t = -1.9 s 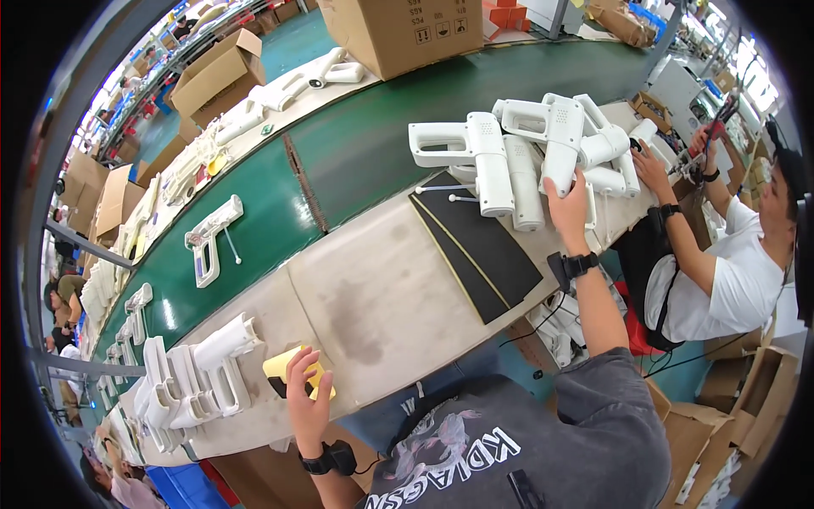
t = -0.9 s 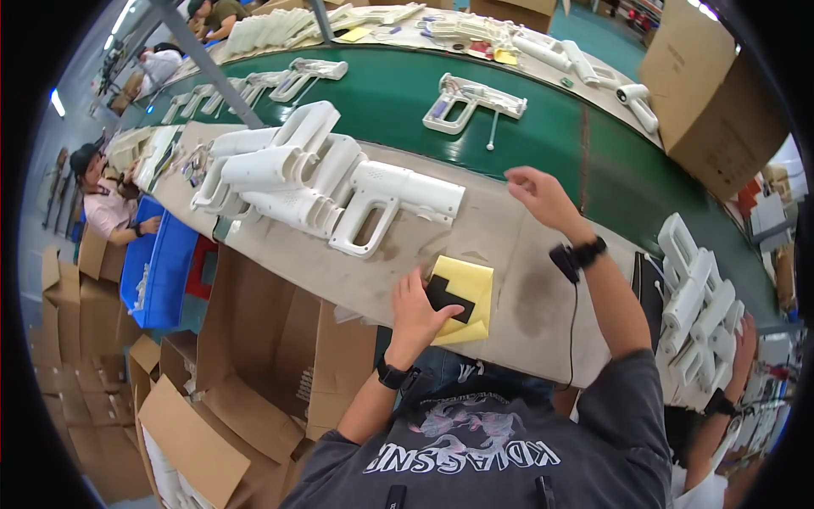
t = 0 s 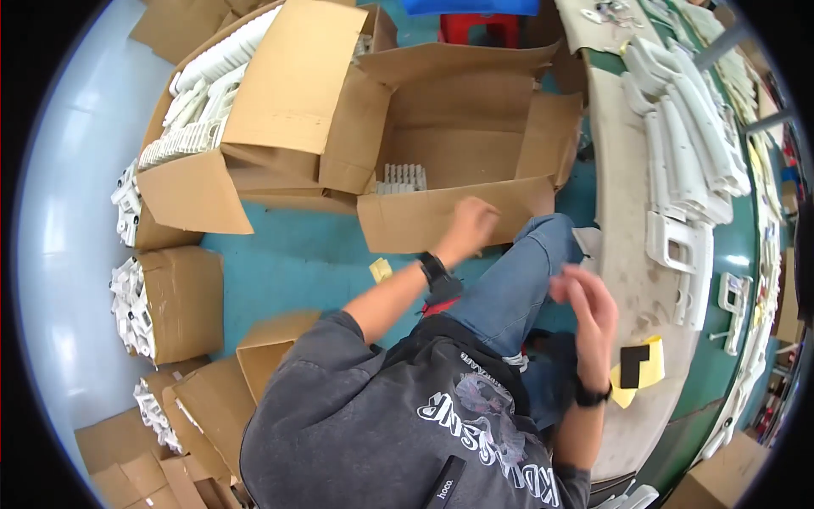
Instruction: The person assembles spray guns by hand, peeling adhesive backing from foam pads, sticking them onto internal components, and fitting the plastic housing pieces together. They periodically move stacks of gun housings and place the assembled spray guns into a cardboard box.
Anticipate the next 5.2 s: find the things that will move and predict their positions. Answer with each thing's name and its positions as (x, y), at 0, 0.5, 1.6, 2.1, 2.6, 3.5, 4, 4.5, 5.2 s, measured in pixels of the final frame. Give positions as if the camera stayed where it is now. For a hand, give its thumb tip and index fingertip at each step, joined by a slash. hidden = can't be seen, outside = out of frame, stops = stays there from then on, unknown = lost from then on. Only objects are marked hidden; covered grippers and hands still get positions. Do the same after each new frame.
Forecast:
stack of white gun housing shells: (402, 179) (409, 191) (415, 179) (448, 87) (731, 314) (718, 262) (713, 261) (718, 261) (721, 255)
left hand: (493, 223)/(493, 217) (397, 190)/(396, 191) (412, 182)/(408, 189) (448, 149)/(428, 105) (693, 312)/(736, 266) (713, 255)/(730, 224) (707, 239)/(726, 222) (699, 257)/(721, 221) (722, 271)/(743, 189)
right hand: (571, 284)/(562, 270) (439, 173)/(443, 180) (421, 189)/(420, 202) (487, 160)/(516, 117) (672, 324)/(699, 301) (703, 253)/(687, 243) (685, 247)/(656, 271) (764, 314)/(790, 314) (724, 292)/(774, 266)

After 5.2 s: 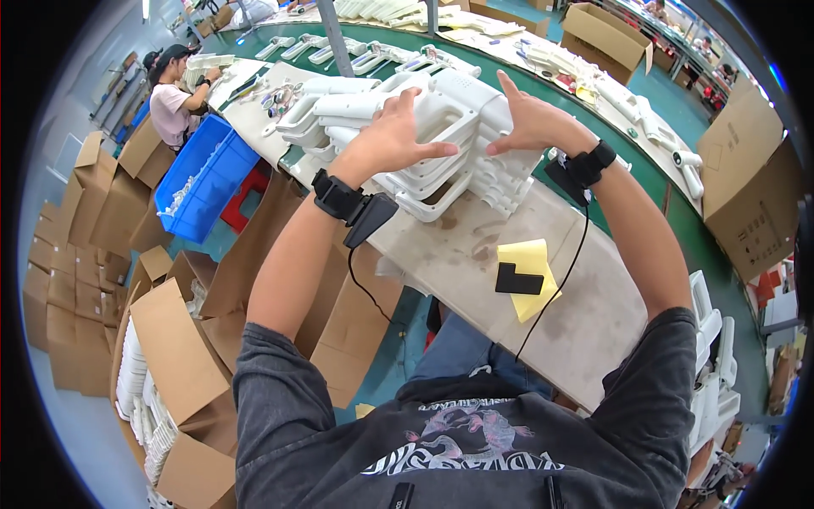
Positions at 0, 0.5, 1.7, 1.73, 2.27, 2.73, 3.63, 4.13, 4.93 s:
yellow backing sheet with black foam pads: (527, 277) (527, 277) (519, 301) (520, 300) (508, 307) (515, 312) (474, 305) (433, 231) (403, 323)
spray gun body with motor and battery: hidden hidden (603, 163) (606, 165) (583, 273) stops
white gun housing shell: hidden hidden hidden hidden hidden hidden hidden (453, 115) (466, 282)
left hand: (455, 156)/(412, 92) (416, 255)/(399, 236) (503, 302)/(493, 270) (504, 304)/(495, 270) (478, 321)/(486, 296) (483, 310)/(490, 295) (464, 292)/(468, 270) (425, 216)/(421, 210) (370, 300)/(396, 272)
right hand: (491, 153)/(503, 72) (519, 156)/(543, 72) (578, 185)/(583, 181) (580, 191)/(585, 187) (548, 321)/(553, 310) (527, 335)/(538, 283) (535, 291)/(545, 244) (488, 156)/(504, 86) (511, 252)/(456, 218)

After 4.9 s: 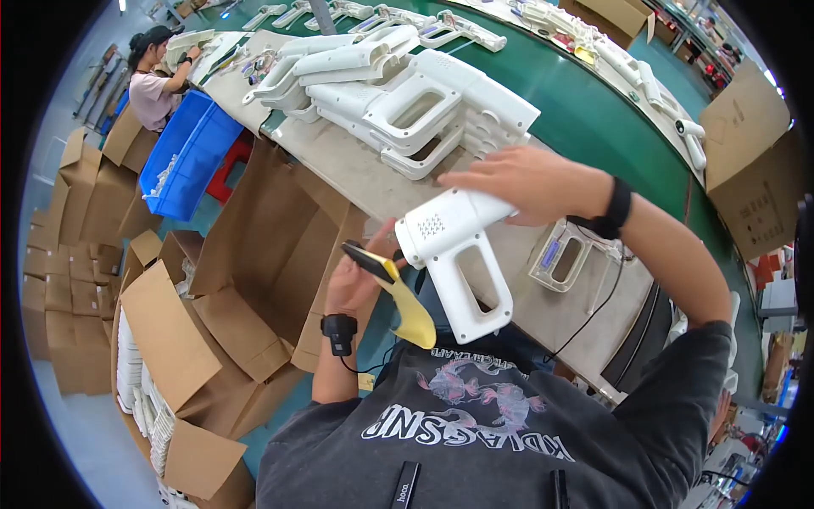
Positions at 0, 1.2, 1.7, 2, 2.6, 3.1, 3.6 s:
yellow backing sheet with black foam pads: (394, 290) (447, 280) (425, 273) (515, 298) (550, 306) (537, 311) (527, 293)
white gun housing shell: (460, 244) (438, 213) (446, 207) stops
small black foam pad: hidden hidden hidden hidden hidden (562, 313) (609, 228)
left hand: (359, 266)/(386, 235) (425, 257)/(430, 252) (405, 254)/(408, 247) (511, 290)/(501, 284) (548, 288)/(546, 277) (546, 317)/(540, 280) (541, 283)/(531, 246)
right hand: (509, 212)/(449, 175) (479, 182)/(451, 161) (508, 210)/(489, 187) (536, 294)/(537, 264) (572, 316)/(589, 290) (565, 320)/(568, 298) (612, 237)/(616, 225)

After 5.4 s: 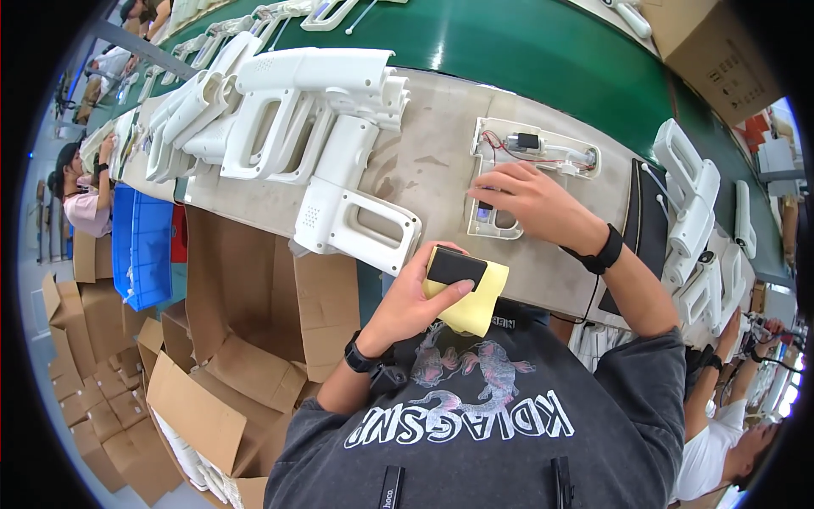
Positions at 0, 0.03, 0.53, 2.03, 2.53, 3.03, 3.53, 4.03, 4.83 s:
yellow backing sheet with black foam pads: (467, 286) (467, 286) (420, 289) (326, 258) (395, 302) (470, 207) (477, 210) (475, 213) (465, 221)
spray gun body with motor and battery: (525, 159) (525, 159) (525, 159) (525, 159) (525, 159) (525, 159) (530, 167) (524, 168) (528, 202)
white gun housing shell: (293, 92) (293, 92) (293, 92) (293, 94) (403, 28) (519, 151) (515, 157) (509, 160) (518, 190)
left hand: (470, 287)/(461, 255) (470, 287)/(461, 254) (410, 292)/(379, 217) (313, 263)/(275, 212) (391, 310)/(387, 286) (470, 191)/(484, 167) (482, 175)/(497, 154) (477, 177)/(496, 156) (462, 156)/(473, 153)
right hand: (513, 205)/(481, 195) (518, 203)/(486, 191) (590, 203)/(580, 193) (366, 94)/(355, 28) (503, 54)/outside (574, 171)/(573, 123) (570, 181)/(569, 130) (566, 173)/(560, 130) (562, 231)/(556, 223)

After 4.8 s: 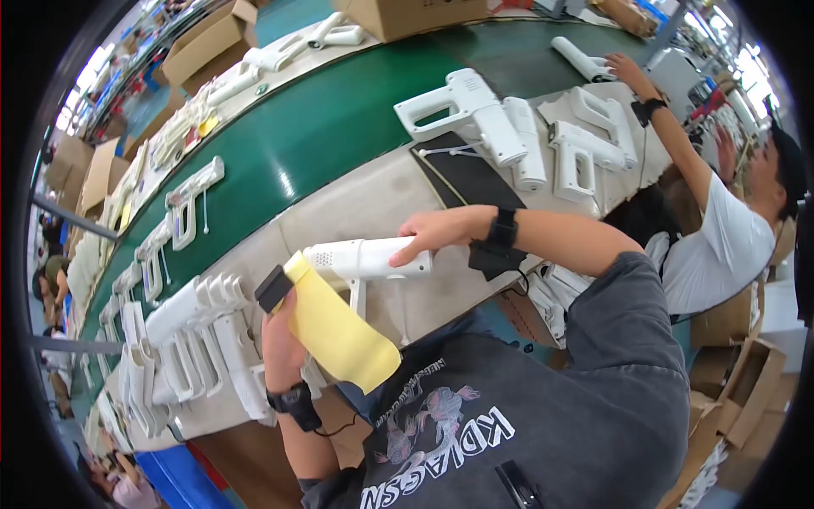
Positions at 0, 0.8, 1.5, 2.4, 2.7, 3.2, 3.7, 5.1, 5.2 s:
yellow backing sheet with black foam pads: (331, 324) (354, 347) (351, 360) (342, 387) (347, 382) (364, 369) (364, 364) (369, 371) (368, 370)
spray gun body with motor and battery: (360, 270) (602, 129) hidden hidden hidden hidden hidden hidden hidden
spray gun body with motor and battery: (192, 195) (192, 195) (192, 195) (212, 173) (295, 226) (345, 261) (340, 272) stops
white gun housing shell: (360, 262) (604, 126) hidden hidden hidden hidden hidden hidden hidden
left hand: (287, 290)/(296, 277) (329, 344)/(321, 326) (348, 370)/(343, 352) (340, 393)/(333, 378) (345, 388)/(339, 373) (360, 370)/(355, 353) (372, 361)/(361, 335) (364, 357)/(358, 357) (360, 355)/(356, 358)
right hand: (395, 267)/(402, 257) (608, 139)/(603, 145) (290, 231)/(284, 226) (234, 222)/(230, 216) (332, 288)/(321, 279) (387, 315)/(371, 316) (371, 344)/(343, 340) (338, 235)/(331, 224) (340, 230)/(336, 221)

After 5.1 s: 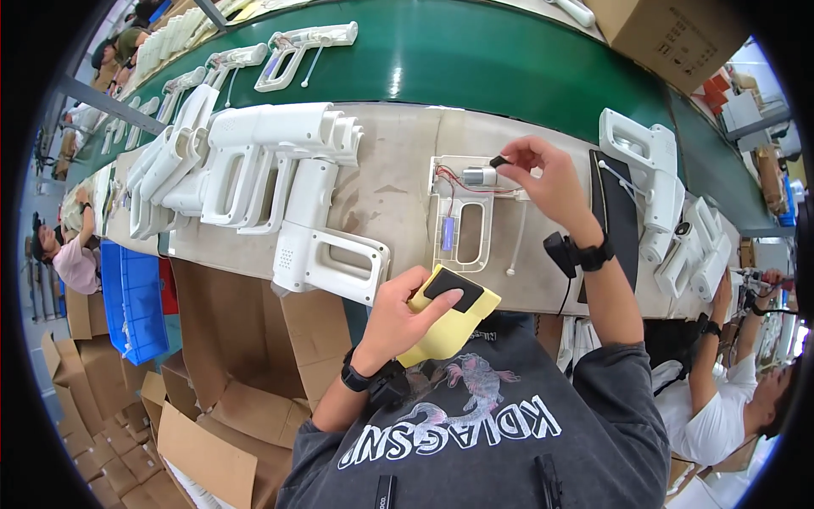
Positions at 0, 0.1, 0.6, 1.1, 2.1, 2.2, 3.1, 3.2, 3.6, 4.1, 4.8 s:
yellow backing sheet with black foam pads: (449, 312) (447, 310) (447, 311) (435, 287) (424, 330) (424, 331) (362, 337) (363, 331) (362, 319) (338, 341) (431, 246)
white gun housing shell: (254, 144) (254, 144) (254, 144) (254, 144) (254, 144) (254, 144) (254, 144) (254, 144) (254, 144) (346, 230) (485, 186)
small black foam pad: (499, 162) (497, 160) (481, 175) (481, 175) (481, 175) (481, 175) hidden hidden hidden hidden hidden
small black foam pad: hidden hidden hidden (443, 264) (449, 237) (449, 238) (444, 236) (444, 236) (444, 236) (444, 236) hidden
left hand: (456, 296)/(443, 291) (454, 293)/(441, 291) (451, 296)/(441, 294) (430, 261)/(428, 262) (426, 321)/(424, 304) (427, 322)/(425, 304) (342, 329)/(341, 321) (339, 320)/(337, 310) (342, 310)/(338, 297) (307, 341)/(295, 306) (435, 210)/(427, 202)
right hand: (503, 170)/(503, 156) (504, 167)/(504, 156) (480, 169)/(478, 165) (450, 276)/(446, 253) (474, 234)/(444, 230) (473, 234)/(443, 231) (356, 194)/(322, 194) (339, 187)/(304, 187) (332, 186)/(299, 188) (433, 200)/(382, 153) (529, 206)/(519, 160)

